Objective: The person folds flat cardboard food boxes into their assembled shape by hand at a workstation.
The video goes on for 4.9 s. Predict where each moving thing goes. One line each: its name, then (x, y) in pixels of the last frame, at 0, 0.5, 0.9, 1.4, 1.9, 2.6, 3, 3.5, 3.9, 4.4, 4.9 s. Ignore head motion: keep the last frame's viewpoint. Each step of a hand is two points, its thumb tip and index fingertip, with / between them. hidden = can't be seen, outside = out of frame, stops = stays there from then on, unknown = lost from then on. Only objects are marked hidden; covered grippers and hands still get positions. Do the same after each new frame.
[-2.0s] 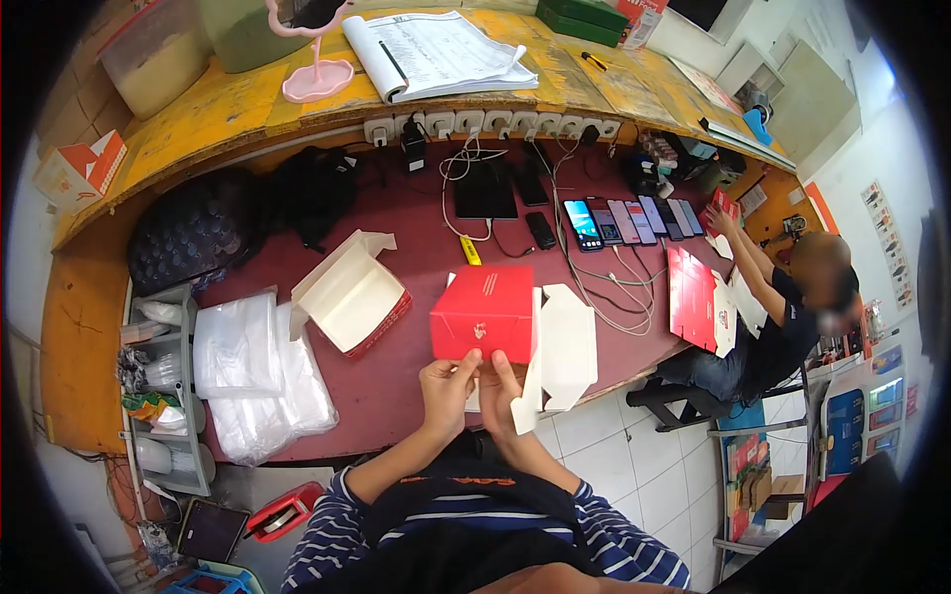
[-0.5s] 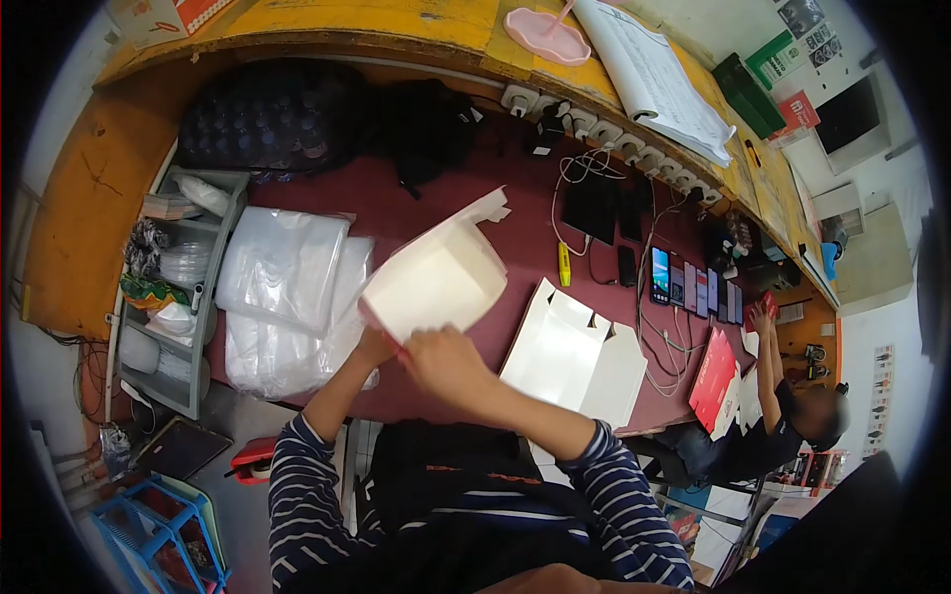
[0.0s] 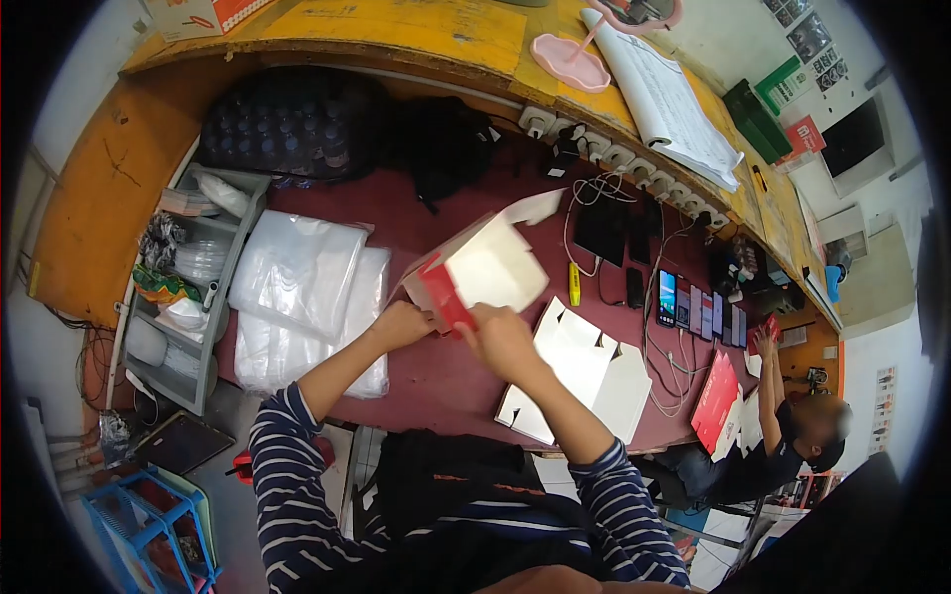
red and white cardboard food box: (484, 267) (458, 281) (456, 268) (459, 274) (481, 290) (472, 290) (447, 273) stops
red and white cardboard food box: (580, 374) (580, 374) (580, 374) (580, 374) (580, 374) (580, 374) (580, 374) (545, 374) (549, 318) (546, 330) (543, 335)
stack of nested red and white food boxes: (431, 285) (411, 297) (414, 289) (416, 295) hidden hidden (462, 295) stops
left hand: (426, 325)/(425, 323) (426, 342)/(426, 336) (427, 336)/(431, 332) (431, 345)/(434, 341) (417, 325)/(420, 307) (455, 342)/(437, 333) (501, 372)/(499, 353) (557, 426)/(560, 409) (607, 383)/(613, 371) (623, 424)/(626, 395) (621, 418)/(631, 392)
right hand: (462, 325)/(476, 324) (447, 347)/(459, 344) (439, 327)/(448, 324) (433, 325)/(439, 324) (427, 306)/(441, 316) (516, 254)/(517, 258) (586, 353)/(567, 348) (580, 447)/(560, 453) (606, 438)/(588, 426) (663, 449)/(667, 443) (648, 439)/(649, 434)

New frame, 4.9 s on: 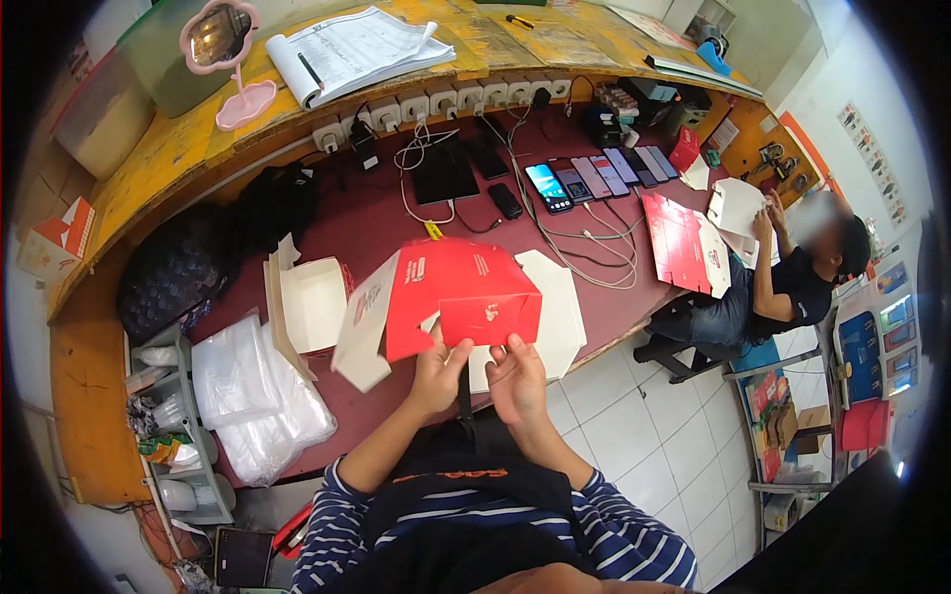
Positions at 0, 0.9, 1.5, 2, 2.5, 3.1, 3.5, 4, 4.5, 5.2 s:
red and white cardboard food box: (453, 297) (469, 348) (475, 301) (466, 285) (480, 279) (467, 316) (329, 297) (302, 301) (311, 303) (313, 306)
left hand: (445, 334)/(451, 303) (386, 312)/(403, 306) (445, 339)/(447, 316) (444, 328)/(441, 317) (396, 326)/(417, 324) (420, 346)/(399, 332) (363, 358)/(348, 350) (318, 365)/(315, 361) (318, 372)/(316, 369) (329, 362)/(302, 346)
right hand: (512, 337)/(514, 330) (549, 335)/(530, 318) (508, 322)/(520, 308) (511, 317)/(520, 307) (491, 309)/(505, 286) (426, 358)/(427, 339) (347, 352)/(349, 338) (317, 356)/(324, 348) (318, 354)/(324, 350) (301, 276)/(317, 273)

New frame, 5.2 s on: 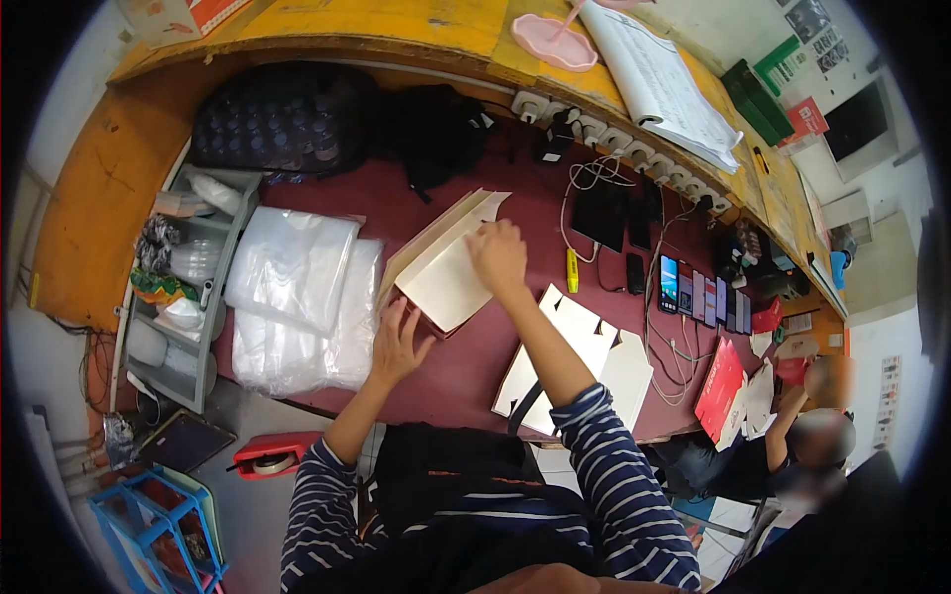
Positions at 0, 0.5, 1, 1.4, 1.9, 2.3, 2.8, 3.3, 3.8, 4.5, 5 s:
red and white cardboard food box: (450, 272) (439, 257) (433, 247) stops
red and white cardboard food box: (580, 356) (580, 356) (595, 377) (663, 376) (653, 384) (665, 408) (660, 403) (694, 426) (672, 420) (693, 416) (655, 361)
stack of nested red and white food boxes: (450, 297) (457, 292) (473, 300) stops
left hand: (430, 333)/(418, 305) (446, 322)/(430, 298) (535, 419)/(552, 400) (592, 389)/(594, 391) (605, 392)/(612, 363) (614, 422)/(619, 391) (607, 414)/(609, 394) (616, 393)/(635, 378) (597, 369)/(607, 374) (611, 443)/(630, 431) (573, 391)/(580, 372)
right hand: (464, 238)/(475, 243) (531, 233)/(525, 232) (550, 426)/(548, 422) (561, 441)/(537, 446) (584, 483)/(609, 475) (638, 465)/(613, 434) (643, 438)/(647, 437) (652, 442)/(666, 427) (604, 441)/(605, 422) (662, 421)/(666, 409) (670, 417)/(661, 397)

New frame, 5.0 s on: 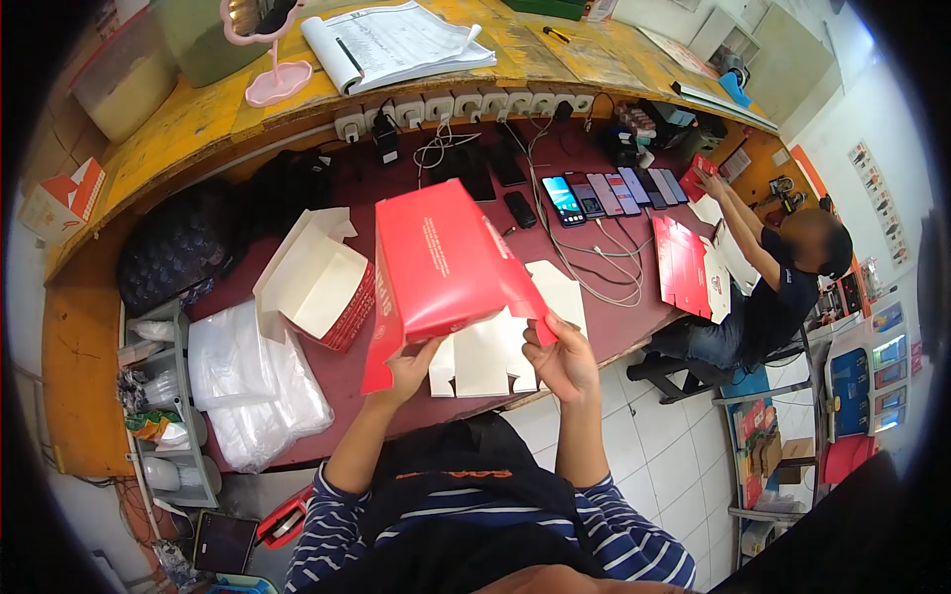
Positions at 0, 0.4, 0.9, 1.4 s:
red and white cardboard food box: (443, 267) (464, 291) (461, 305) (372, 274)
left hand: (439, 339)/(432, 319) (462, 333)/(450, 309) (438, 339)/(443, 350) (363, 335)/(352, 321)
right hand: (551, 316)/(531, 301) (494, 324)/(501, 304) (481, 335)/(493, 311) (367, 357)/(373, 341)

